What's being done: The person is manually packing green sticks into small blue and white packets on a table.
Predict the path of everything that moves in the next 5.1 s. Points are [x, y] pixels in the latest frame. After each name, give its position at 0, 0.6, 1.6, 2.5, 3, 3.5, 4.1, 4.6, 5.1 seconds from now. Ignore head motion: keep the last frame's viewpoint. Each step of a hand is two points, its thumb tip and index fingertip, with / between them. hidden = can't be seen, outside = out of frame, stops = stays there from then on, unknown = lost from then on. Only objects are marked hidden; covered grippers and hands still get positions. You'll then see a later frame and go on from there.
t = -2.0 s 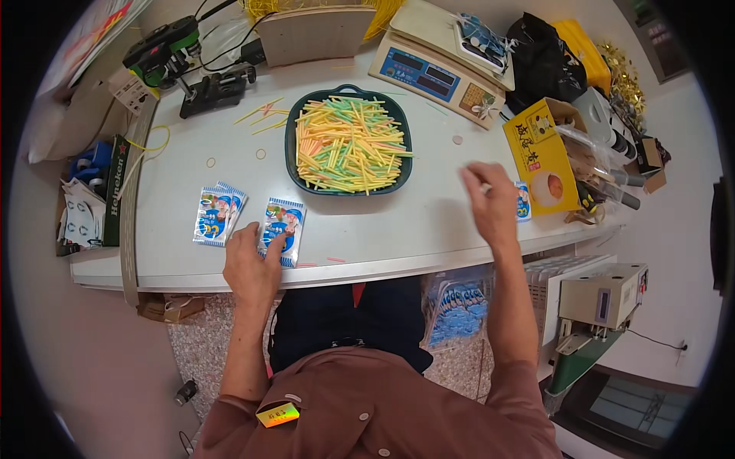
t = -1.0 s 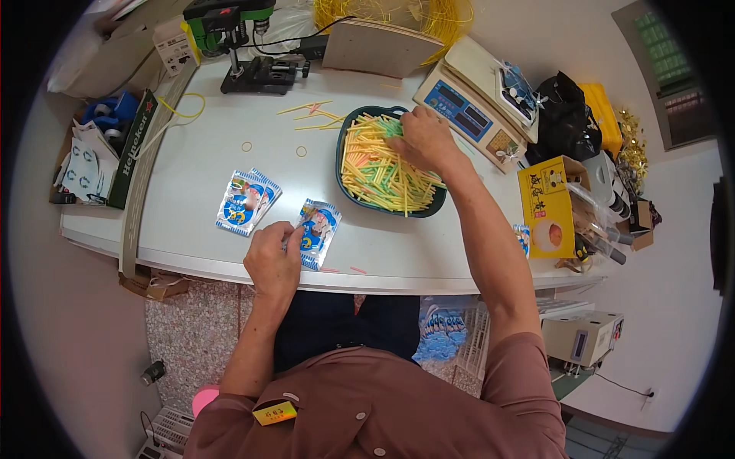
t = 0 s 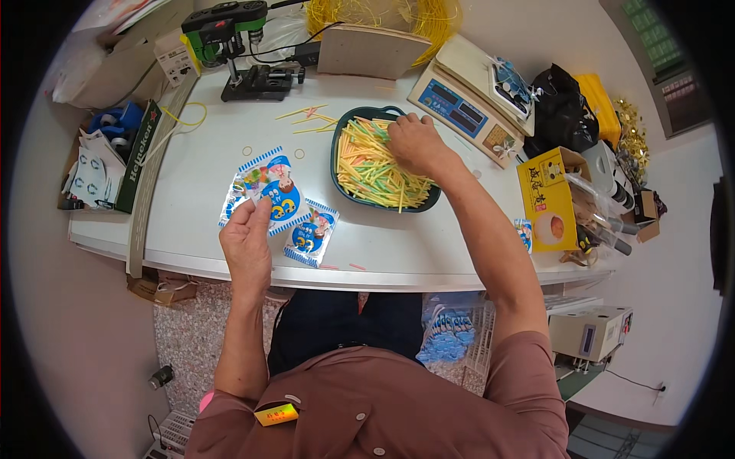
blue and white packet: [270, 190] [330, 79] [320, 173] [321, 214] [372, 259] [380, 279] [377, 274] [378, 266] [378, 260]
bunch of green sticks: hidden [422, 117] [444, 217] [434, 223] [447, 234] [445, 231] [435, 238] [421, 233] [400, 231]
left hand: [263, 201]/[268, 197] [317, 82]/[330, 80] [304, 176]/[314, 171] [315, 211]/[317, 202] [368, 254]/[370, 255] [377, 273]/[380, 283] [377, 266]/[379, 274] [377, 259]/[379, 265] [379, 255]/[381, 245]
right hand: [395, 144]/[399, 137] [430, 101]/[414, 105] [443, 212]/[443, 208] [429, 218]/[427, 218] [463, 220]/[458, 217] [453, 220]/[451, 212] [436, 233]/[431, 221] [429, 224]/[420, 217] [410, 215]/[386, 215]

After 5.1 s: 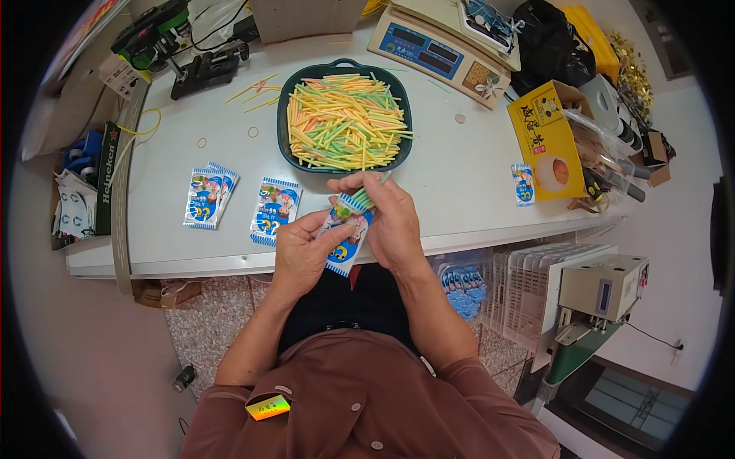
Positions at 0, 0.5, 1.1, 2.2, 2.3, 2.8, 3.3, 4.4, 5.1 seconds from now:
blue and white packet: [345, 234] [342, 237] [339, 230] [335, 221] [336, 213] [522, 187] hidden [520, 187] [520, 187]
bunch of green sticks: [365, 197] [353, 204] [347, 197] hidden hidden hidden hidden hidden hidden
blue and white packet: [276, 211] [276, 211] [276, 211] [276, 211] [276, 211] [276, 211] [279, 212] [238, 185] [213, 155]
left hand: [347, 227]/[350, 215] [347, 232]/[349, 218] [340, 222]/[343, 209] [330, 227]/[334, 204] [333, 227]/[327, 204] [260, 201]/[232, 190] [267, 205]/[254, 205] [240, 190]/[239, 197] [210, 150]/[223, 149]
right hand: [374, 176]/[346, 181] [358, 187]/[327, 195] [365, 183]/[331, 184] [357, 221]/[352, 212] [358, 221]/[354, 212] [526, 183]/[529, 190] [505, 162]/[509, 158] [398, 119]/[393, 109] [365, 82]/[375, 86]

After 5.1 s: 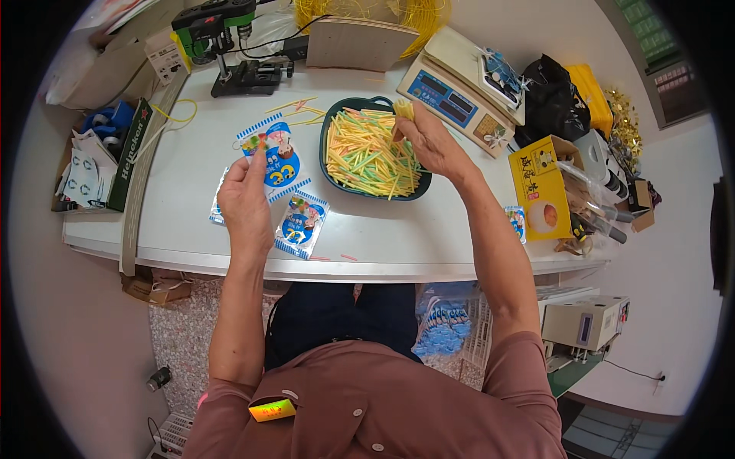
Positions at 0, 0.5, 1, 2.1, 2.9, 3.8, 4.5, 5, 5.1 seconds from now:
blue and white packet: [273, 156] [301, 136] [359, 129] [287, 213] [351, 243] [380, 278] [380, 268] [376, 257] [377, 256]
bunch of yellow sticks: [403, 114] [416, 115] hidden [448, 215] [440, 227] [408, 238] [399, 235] [378, 238] [376, 236]
left hand: [258, 152]/[268, 154] [284, 133]/[298, 132] [336, 126]/[347, 135] [270, 202]/[275, 193] [341, 234]/[345, 239] [365, 272]/[368, 274] [367, 263]/[372, 259] [357, 255]/[360, 239] [357, 254]/[360, 238]
right hand: [399, 122]/[405, 126] [413, 106]/[396, 114] [357, 165]/[345, 145] [446, 205]/[437, 202] [450, 215]/[444, 210] [422, 231]/[410, 224] [395, 235]/[386, 230] [381, 243]/[364, 223] [385, 249]/[375, 215]

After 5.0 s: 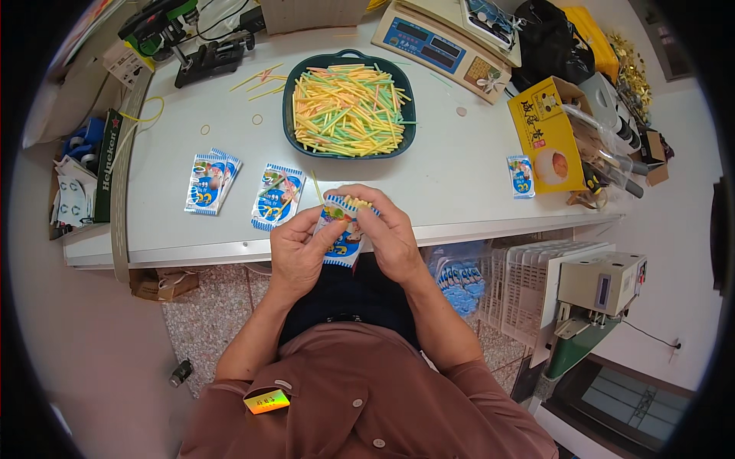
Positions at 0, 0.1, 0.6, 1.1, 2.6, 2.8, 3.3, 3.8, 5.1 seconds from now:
blue and white packet: [343, 231] [343, 230] [376, 212] [440, 186] [520, 178] stops
single yellow stick: [333, 213] [333, 213] [333, 213] [333, 213] [327, 186] [315, 177] [344, 180] hidden hidden
single yellow-green stick: [317, 187] [317, 187] [317, 187] [317, 187] [317, 187] [311, 178] [341, 179] hidden hidden
left hand: [338, 226]/[341, 207] [337, 225]/[340, 207] [337, 224]/[334, 206] [289, 187]/[271, 184] [287, 205]/[283, 205] [289, 207]/[284, 208] [274, 163]/[271, 165] [270, 140]/[256, 129] [258, 190]/[255, 189]
right hand: [361, 210]/[342, 190] [364, 217]/[350, 179] [386, 219]/[386, 213] [449, 196]/[450, 196] [340, 199]/[343, 196] [319, 187]/[330, 184] [364, 194]/[367, 188] [361, 217]/[362, 210] [329, 226]/[333, 223]

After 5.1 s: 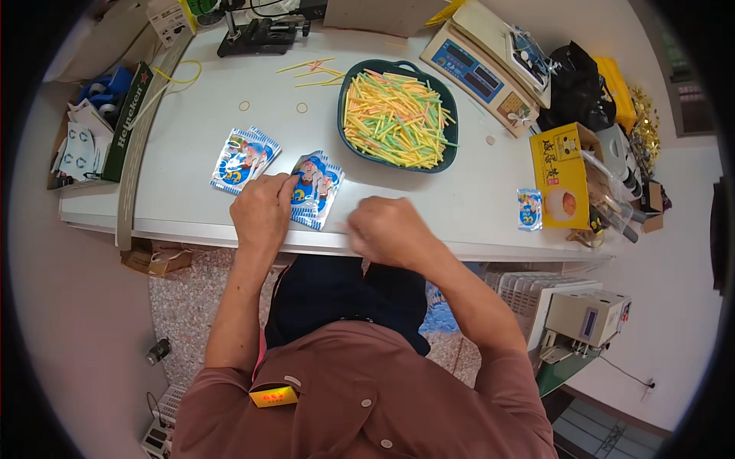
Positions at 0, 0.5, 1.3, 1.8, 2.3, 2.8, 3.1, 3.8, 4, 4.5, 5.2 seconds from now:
blue and white packet: [309, 186] [309, 180] [316, 179] [304, 176] [281, 146] [365, 44] [443, 75] [404, 37] [389, 55] [302, 129] [301, 157]
bunch of yellow and orange sticks: hidden hidden hidden hidden [434, 74] [413, 96] [414, 115] [423, 84] [439, 90] [508, 147] [470, 168]
left hand: [292, 180]/[287, 178] [295, 184]/[293, 179] [304, 181]/[301, 180] [292, 179]/[290, 186] [271, 149]/[277, 159] [348, 39]/[356, 47] [438, 62]/[438, 72] [388, 29]/[390, 39] [371, 44]/[370, 53] [283, 126]/[279, 135] [284, 149]/[285, 150]
right hand: [360, 228]/[364, 226] [404, 98]/[413, 94] [393, 101]/[394, 87] [394, 105]/[397, 97] [429, 83]/[427, 85] [413, 80]/[402, 83] [405, 91]/[394, 97] [420, 79]/[407, 86] [434, 82]/[419, 91] [504, 139]/[492, 141] [466, 164]/[465, 162]

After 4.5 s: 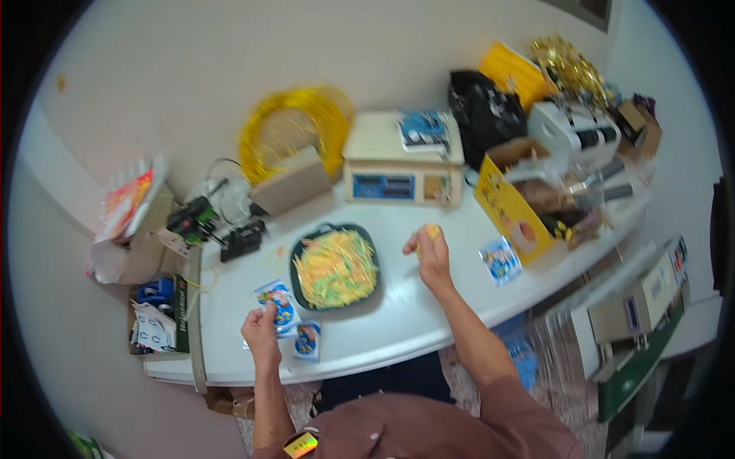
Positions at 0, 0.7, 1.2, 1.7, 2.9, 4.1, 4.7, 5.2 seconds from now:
blue and white packet: [277, 306] [288, 320] [299, 322] [295, 322] [346, 359] [349, 362] [348, 357] [345, 354]
bunch of yellow and orange sticks: [432, 233] [420, 266] [438, 262] [431, 266] [344, 307] hidden [356, 320] [350, 320]
left hand: [271, 305]/[272, 311] [281, 317]/[283, 317] [293, 322]/[292, 328] [288, 323]/[290, 332] [345, 349]/[354, 353] [348, 354]/[355, 357] [347, 347]/[353, 352] [344, 345]/[351, 348]
right hand: [423, 231]/[417, 238] [412, 267]/[415, 263] [427, 258]/[426, 258] [423, 266]/[422, 266] [349, 298]/[336, 299] unknown

